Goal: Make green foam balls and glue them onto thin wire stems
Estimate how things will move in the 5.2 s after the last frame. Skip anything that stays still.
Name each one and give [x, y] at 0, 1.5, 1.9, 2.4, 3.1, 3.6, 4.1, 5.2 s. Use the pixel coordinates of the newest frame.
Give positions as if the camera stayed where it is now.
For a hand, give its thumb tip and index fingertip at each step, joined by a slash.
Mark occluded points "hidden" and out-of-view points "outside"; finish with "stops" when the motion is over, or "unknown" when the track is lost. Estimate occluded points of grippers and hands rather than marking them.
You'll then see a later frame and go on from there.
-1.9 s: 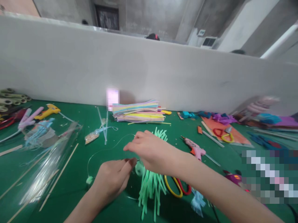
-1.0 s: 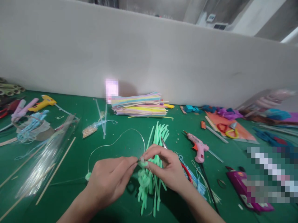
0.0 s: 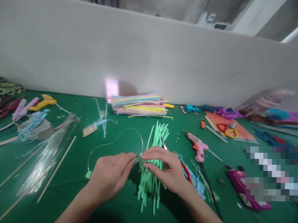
green wire stem with clear loop and green bud: [89, 175] [88, 178] [87, 179] [85, 183] [93, 170] [94, 169] [89, 169] [135, 103]
curled green pipe cleaner: [144, 172] [140, 181] [139, 188] [138, 193] [142, 184] [133, 184] [169, 158] hidden
left hand: [133, 161]/[137, 156] [136, 162]/[138, 159] [135, 165]/[139, 167] [136, 172]/[136, 176] [134, 169]/[131, 168] [130, 171]/[131, 180] [134, 158]/[136, 162] [125, 148]/[127, 159]
right hand: [145, 165]/[142, 160] [143, 162]/[143, 161] [143, 166]/[142, 165] [143, 173]/[140, 167] [146, 168]/[140, 168] [140, 173]/[132, 171] [167, 145]/[164, 145] [165, 144]/[160, 146]

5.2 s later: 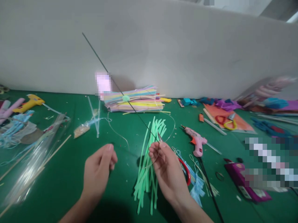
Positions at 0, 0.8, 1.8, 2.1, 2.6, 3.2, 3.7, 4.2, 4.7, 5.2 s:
green wire stem with clear loop and green bud: [126, 98] [60, 122] [62, 167] [77, 168] [87, 171] [89, 172] [89, 175] [89, 177] [90, 176] [88, 179]
pink hot glue gun: [196, 139] [199, 137] [168, 141] [166, 147] stops
left hand: [116, 148]/[119, 160] [119, 135]/[118, 132] [112, 151]/[108, 153] [115, 158]/[112, 158] [123, 159]/[116, 162] [123, 162]/[114, 165] [123, 163]/[114, 167] [123, 163]/[115, 167] [123, 163]/[117, 166] [121, 163]/[117, 167]
right hand: [159, 141]/[155, 144] [191, 138]/[197, 138] [163, 150]/[177, 149] [165, 155]/[179, 157] [165, 158]/[179, 160] [164, 158]/[177, 159] stops

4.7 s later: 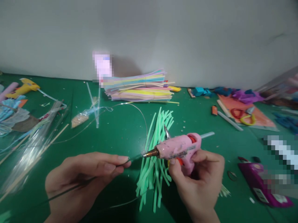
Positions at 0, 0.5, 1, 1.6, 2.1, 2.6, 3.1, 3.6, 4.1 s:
green wire stem with clear loop and green bud: [72, 188] [72, 189] [73, 184] [76, 185] [74, 182] [73, 181] [73, 181] [72, 185] [79, 199]
left hand: [123, 166]/[114, 172] [120, 165]/[115, 172] [117, 163]/[114, 170] [119, 164]/[117, 170] [121, 163]/[110, 170] [117, 162]/[108, 167] [118, 165]/[108, 169] [119, 162]/[112, 171] [120, 171]/[124, 179]
right hand: [174, 156]/[193, 161] [174, 156]/[193, 160] [176, 156]/[199, 161] [173, 158]/[196, 162] [173, 158]/[195, 162] [174, 159]/[197, 163] [174, 159]/[196, 163] [174, 159]/[197, 164] [176, 157]/[199, 164]

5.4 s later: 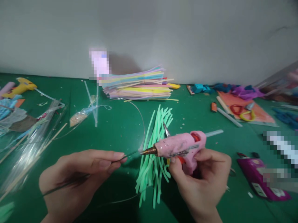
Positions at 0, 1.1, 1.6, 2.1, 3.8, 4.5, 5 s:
green wire stem with clear loop and green bud: [70, 183] [75, 191] hidden hidden hidden [68, 182] [59, 177]
pink hot glue gun: [182, 147] [183, 146] [184, 145] [184, 146] [183, 146] [183, 146] [189, 143]
left hand: [115, 163]/[107, 170] [117, 169]/[119, 173] unknown
right hand: [173, 154]/[195, 159] [173, 154]/[193, 161] [174, 154]/[193, 163] [173, 154]/[192, 165] [174, 153]/[191, 165] [175, 153]/[197, 158] [179, 151]/[201, 154]

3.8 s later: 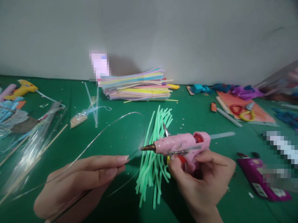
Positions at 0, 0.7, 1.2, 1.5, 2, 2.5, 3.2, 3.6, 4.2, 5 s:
green wire stem with clear loop and green bud: hidden [70, 182] [61, 177] [64, 181] [66, 173] [68, 169] [59, 175] [47, 189] [40, 185] [62, 153]
pink hot glue gun: [183, 146] [182, 146] [189, 144] [181, 146] [180, 146] [177, 141] [201, 139] [212, 131] [198, 137] [174, 144]
right hand: [174, 154]/[191, 165] [174, 154]/[196, 158] [178, 152]/[200, 154] [173, 154]/[195, 157] [173, 154]/[193, 159] [178, 156]/[194, 153] [213, 163]/[221, 147] [217, 145]/[231, 139] [199, 143]/[215, 147] [171, 155]/[186, 150]

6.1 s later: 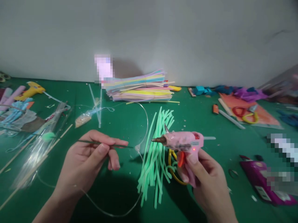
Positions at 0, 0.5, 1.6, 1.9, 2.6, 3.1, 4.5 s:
green wire stem with clear loop and green bud: [72, 139] [68, 152] [66, 155] [64, 155] [65, 154] [65, 154] [75, 150]
pink hot glue gun: [185, 143] [165, 161] [161, 161] [161, 161] [161, 161] [162, 160] [164, 156]
left hand: [113, 142]/[113, 144] [114, 155]/[111, 157] [120, 160]/[116, 160] [120, 162]/[116, 160] [121, 162]/[115, 159] [122, 162]/[115, 160] [117, 154]/[112, 156]
right hand: [187, 152]/[182, 157] [170, 160]/[162, 174] [164, 162]/[160, 179] [164, 163]/[159, 177] [164, 163]/[159, 176] [165, 163]/[161, 177] [166, 162]/[158, 167]

